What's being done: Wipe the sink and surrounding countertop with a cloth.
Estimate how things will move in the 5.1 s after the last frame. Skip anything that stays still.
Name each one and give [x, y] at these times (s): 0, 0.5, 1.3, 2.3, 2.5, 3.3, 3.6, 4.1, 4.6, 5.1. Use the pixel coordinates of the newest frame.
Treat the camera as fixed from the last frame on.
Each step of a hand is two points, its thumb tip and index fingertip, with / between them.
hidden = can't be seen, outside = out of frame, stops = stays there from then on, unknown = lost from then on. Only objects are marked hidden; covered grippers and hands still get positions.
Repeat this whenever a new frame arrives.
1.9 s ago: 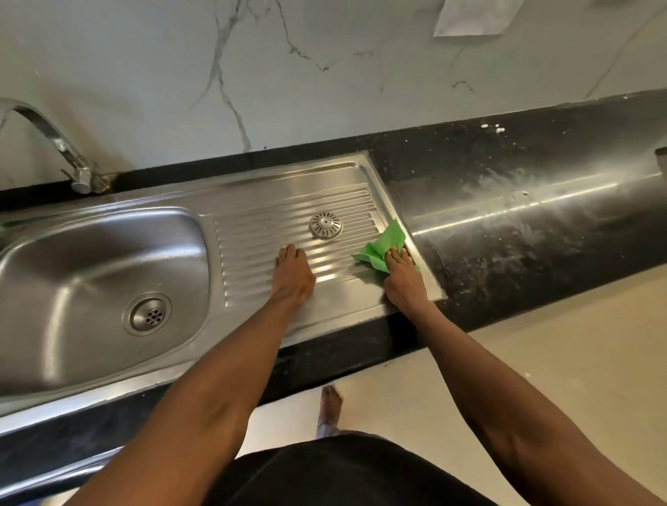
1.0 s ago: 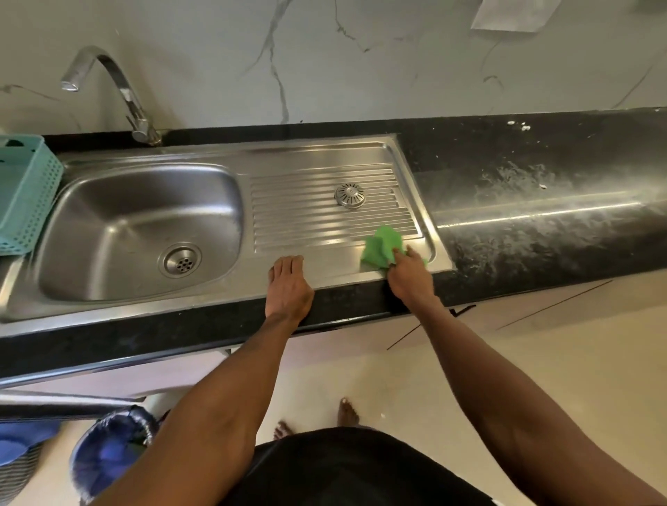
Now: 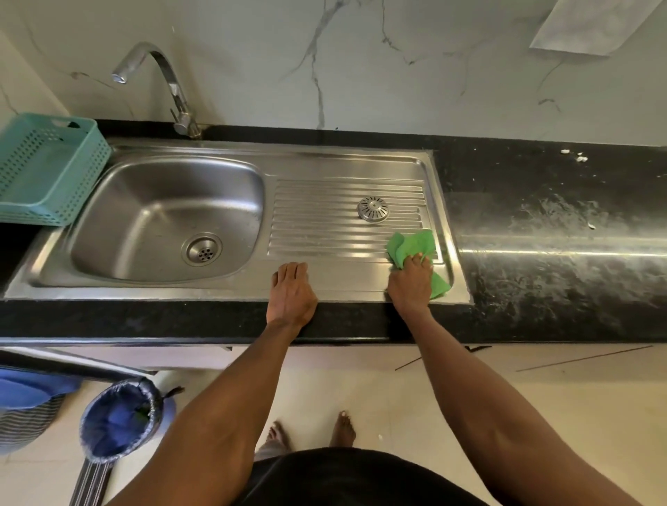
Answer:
green cleaning cloth: [415, 257] [295, 248] [332, 241] [381, 240] [329, 235] [335, 192] [333, 181] [334, 203] [310, 234] [296, 222]
left hand: [302, 283]/[306, 274] [250, 266]/[254, 255] [250, 266]/[255, 264] [277, 245]/[284, 242] [276, 248]/[282, 241] [282, 236]/[288, 226] [283, 236]/[289, 226] [274, 229]/[278, 222] [259, 231]/[257, 221] [254, 229]/[255, 220]
right hand: [400, 272]/[412, 261] [285, 274]/[285, 252] [320, 265]/[328, 251] [362, 253]/[373, 245] [310, 259]/[316, 237] [322, 197]/[337, 184] [326, 183]/[341, 172] [326, 214]/[346, 198] [316, 253]/[306, 225] [306, 240]/[301, 216]

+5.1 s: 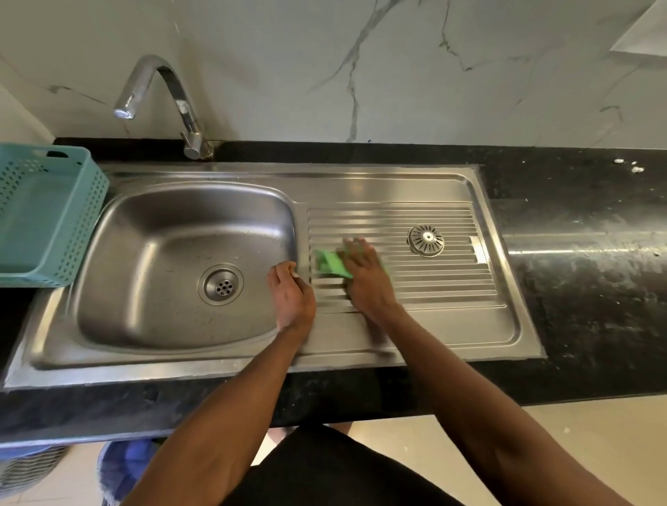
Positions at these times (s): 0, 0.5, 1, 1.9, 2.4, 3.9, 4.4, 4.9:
green cleaning cloth: [337, 263] [323, 245] [353, 212] [358, 220] [403, 244] [386, 225] stops
round metal sink strainer: [425, 240] [425, 240] [425, 240] [425, 240] [425, 240] [463, 207] [465, 214] [481, 216]
left hand: [293, 279]/[294, 268] [310, 284]/[309, 270] [309, 285]/[314, 270] [318, 286]/[320, 270] [363, 286]/[370, 274] [447, 253]/[450, 241] [446, 250]/[451, 239] [456, 258]/[463, 245]
right hand: [350, 285]/[341, 255] [325, 278]/[317, 257] [337, 237]/[338, 227] [365, 246]/[354, 220] [408, 272]/[407, 243] [451, 223]/[467, 199] [452, 222]/[473, 201] [469, 224]/[492, 211]

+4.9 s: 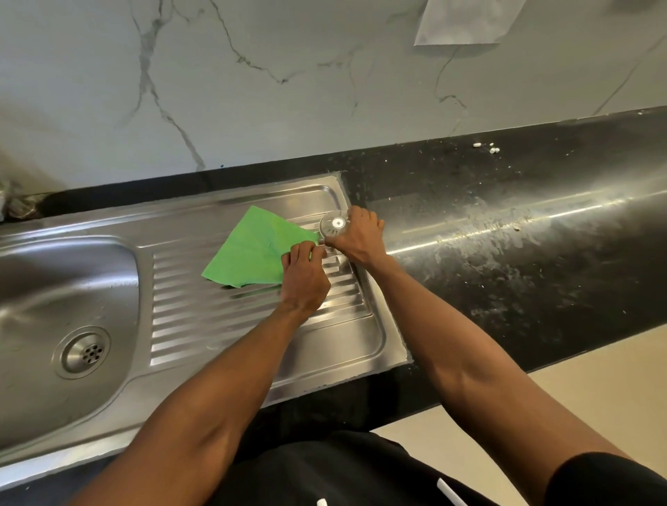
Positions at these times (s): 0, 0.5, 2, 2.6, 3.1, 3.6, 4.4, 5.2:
green cleaning cloth: [257, 249] [257, 249] [332, 246] [239, 308] [341, 287] [212, 360] [64, 429] outside
round metal sink strainer: [335, 225] [393, 240] stops
left hand: [313, 274]/[320, 259] [334, 290]/[343, 277] [230, 301]/[237, 288] [181, 306]/[183, 309] [174, 349]/[180, 337] [44, 454]/[54, 425] outside outside
right hand: [321, 236]/[349, 218] [381, 246]/[412, 237] [328, 280]/[333, 261] [241, 357]/[218, 327] [320, 330]/[325, 312] [183, 428]/[183, 393] [15, 496]/[15, 462] outside

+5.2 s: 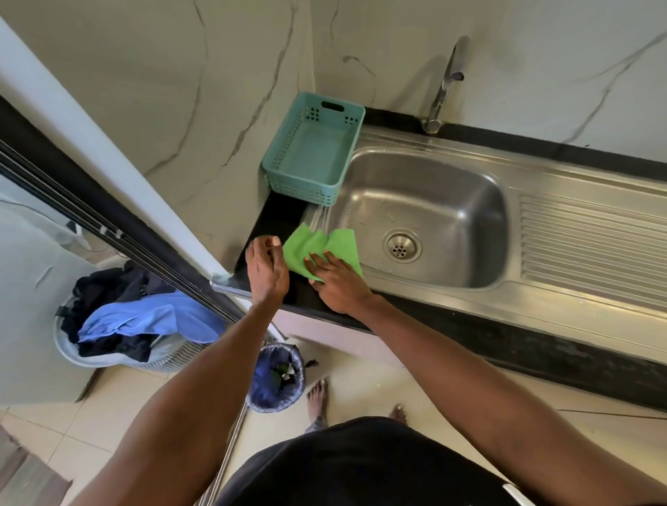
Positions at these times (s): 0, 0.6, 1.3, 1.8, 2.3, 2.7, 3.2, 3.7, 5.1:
green cleaning cloth: [321, 250] [323, 244] [480, 280] [502, 250] [493, 220] [495, 229] [494, 183] [421, 168] [384, 150]
left hand: [274, 243]/[274, 244] [296, 243]/[292, 242] [424, 265]/[420, 263] [464, 250]/[458, 251] [452, 251]/[450, 253] [454, 237]/[450, 240] [434, 193]/[432, 196] [393, 192]/[393, 191] [369, 166]/[364, 149]
right hand: [312, 281]/[307, 257] [316, 271]/[315, 249] [479, 300]/[487, 286] [492, 264]/[507, 243] [496, 230]/[501, 213] [497, 244]/[499, 228] [499, 195]/[520, 179] [423, 181]/[427, 155] [384, 168]/[381, 140]

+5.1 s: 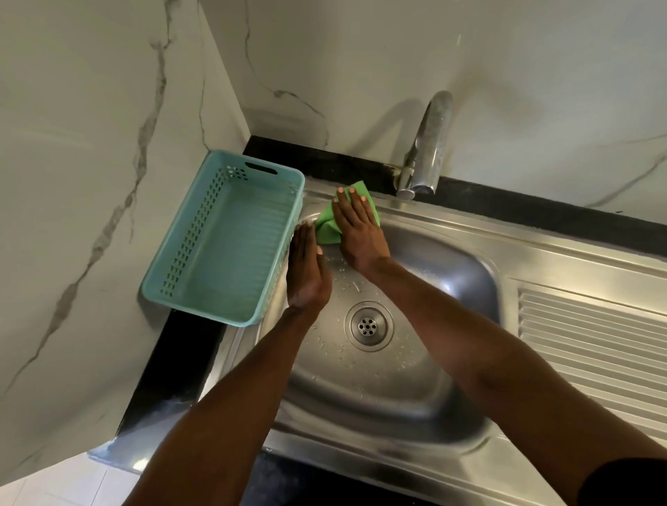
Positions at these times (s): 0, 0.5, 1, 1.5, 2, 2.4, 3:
green cleaning cloth: [342, 216] [325, 213] [465, 252] [469, 352] [391, 445] [450, 454] [432, 432]
left hand: [316, 251]/[309, 225] [311, 270]/[305, 250] [407, 266]/[407, 236] [398, 352]/[402, 329] [360, 382]/[366, 368] [334, 385]/[342, 362] [333, 387]/[345, 372]
right hand: [342, 240]/[337, 202] [328, 237]/[314, 203] [489, 279]/[479, 241] [468, 366]/[474, 357] [389, 438]/[396, 458] [437, 437]/[444, 456] [448, 433]/[455, 435]

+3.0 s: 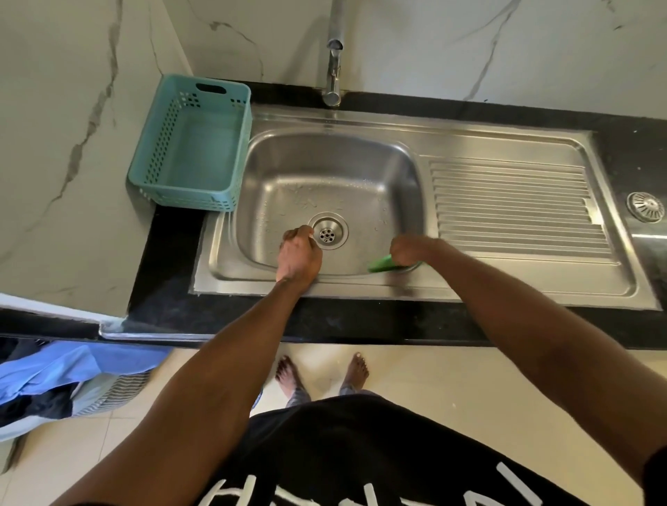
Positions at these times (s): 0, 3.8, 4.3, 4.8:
green cleaning cloth: [386, 264] hidden hidden [295, 162]
left hand: [304, 242]/[312, 233] [262, 206]/[263, 203] [262, 205]/[263, 202] [252, 190]/[259, 186]

